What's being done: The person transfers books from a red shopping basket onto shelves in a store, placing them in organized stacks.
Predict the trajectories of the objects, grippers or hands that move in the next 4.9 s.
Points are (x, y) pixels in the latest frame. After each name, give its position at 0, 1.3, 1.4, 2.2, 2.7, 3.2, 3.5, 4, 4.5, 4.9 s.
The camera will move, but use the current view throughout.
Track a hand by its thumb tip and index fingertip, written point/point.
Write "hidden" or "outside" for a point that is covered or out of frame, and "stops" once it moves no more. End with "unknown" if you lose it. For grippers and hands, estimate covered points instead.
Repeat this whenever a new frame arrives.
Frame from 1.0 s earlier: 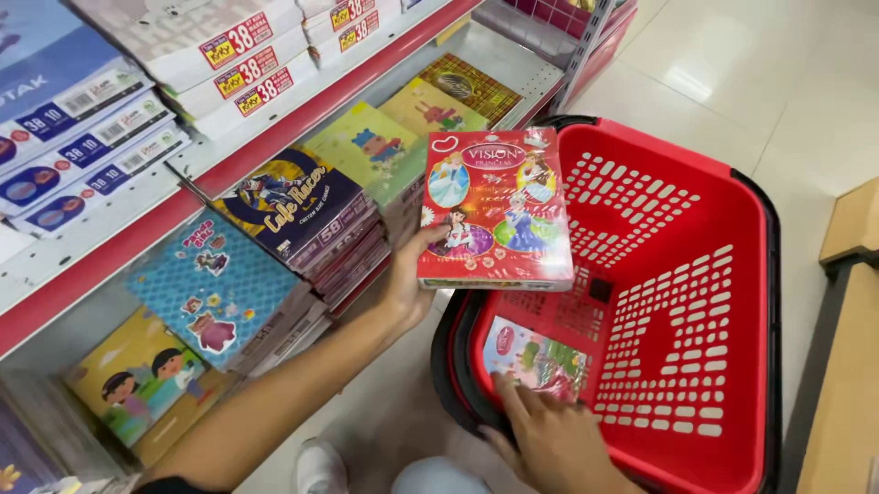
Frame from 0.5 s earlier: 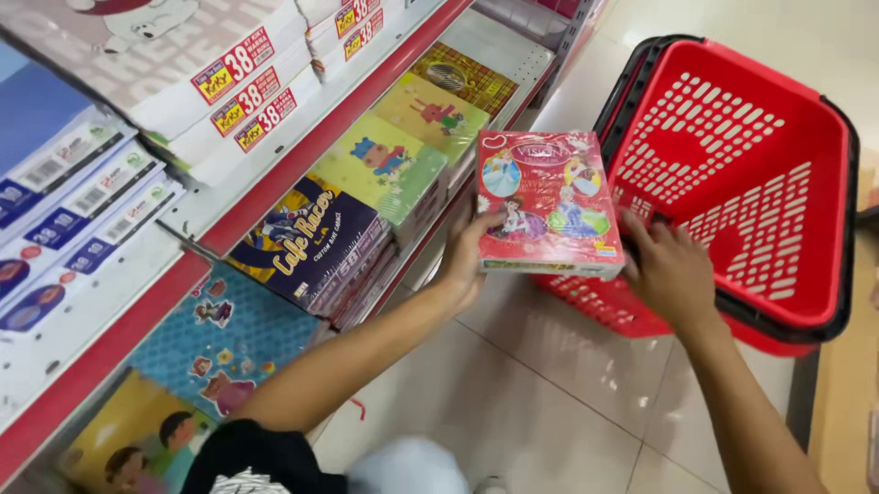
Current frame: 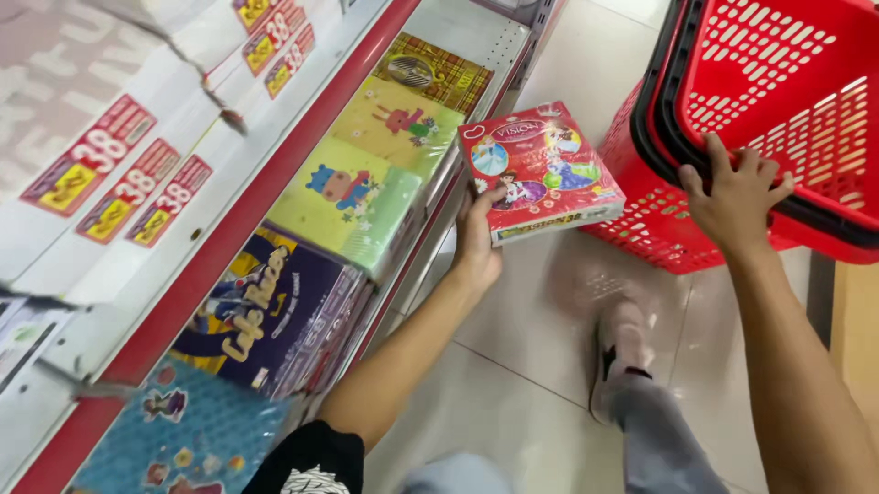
red princess notebook pack: (540, 170) (473, 39) (470, 42) (452, 46) (438, 45) stops
pastel notebook pack with pink-dress princess: (688, 159) (688, 159) (688, 159) (688, 159) (688, 159) (688, 159) (688, 159) (688, 180) (709, 159) outside
red shopping basket with black handles: (769, 123) (779, 82) stops
left hand: (507, 191)/(496, 172) (516, 61)/(468, 47) (514, 65)/(471, 31) (486, 75)/(466, 42) (486, 74)/(462, 45) (626, 7)/(626, 6) (776, 88)/(755, 91) (693, 128)/(676, 146) (707, 120)/(702, 129) outside
right hand: (690, 167)/(713, 137) (521, 39)/(504, 51) (515, 35)/(498, 49) (482, 70)/(502, 38) (502, 122)/(512, 83) outside (719, 141)/(704, 136) (661, 207)/(656, 186) (695, 178)/(679, 177) outside

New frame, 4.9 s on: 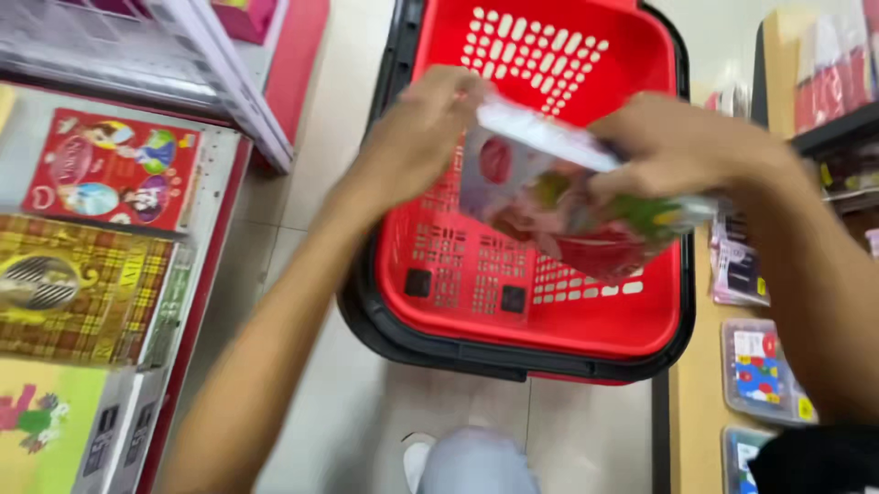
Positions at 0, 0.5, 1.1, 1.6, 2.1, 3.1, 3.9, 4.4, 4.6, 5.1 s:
pastel notebook pack with pink-dress princess: (577, 192) (148, 122) (27, 170) (79, 149) (88, 161) (85, 164) stops
left hand: (481, 89)/(486, 91) (44, 186)/(214, 204) outside/(53, 199) (87, 187)/(112, 201) (90, 205)/(30, 215) (99, 214)/(39, 218) (171, 314)/(160, 288) (228, 355)/(225, 347) (218, 352)/(216, 344) (194, 363)/(198, 353)
right hand: (593, 195)/(602, 190) (237, 62)/(253, 54) (117, 119)/(164, 147) (130, 151)/(181, 123) (173, 155)/(204, 125) (150, 178)/(182, 128) (165, 246)/(174, 198) (287, 351)/(301, 323) (242, 299)/(254, 285) (276, 323)/(298, 308)

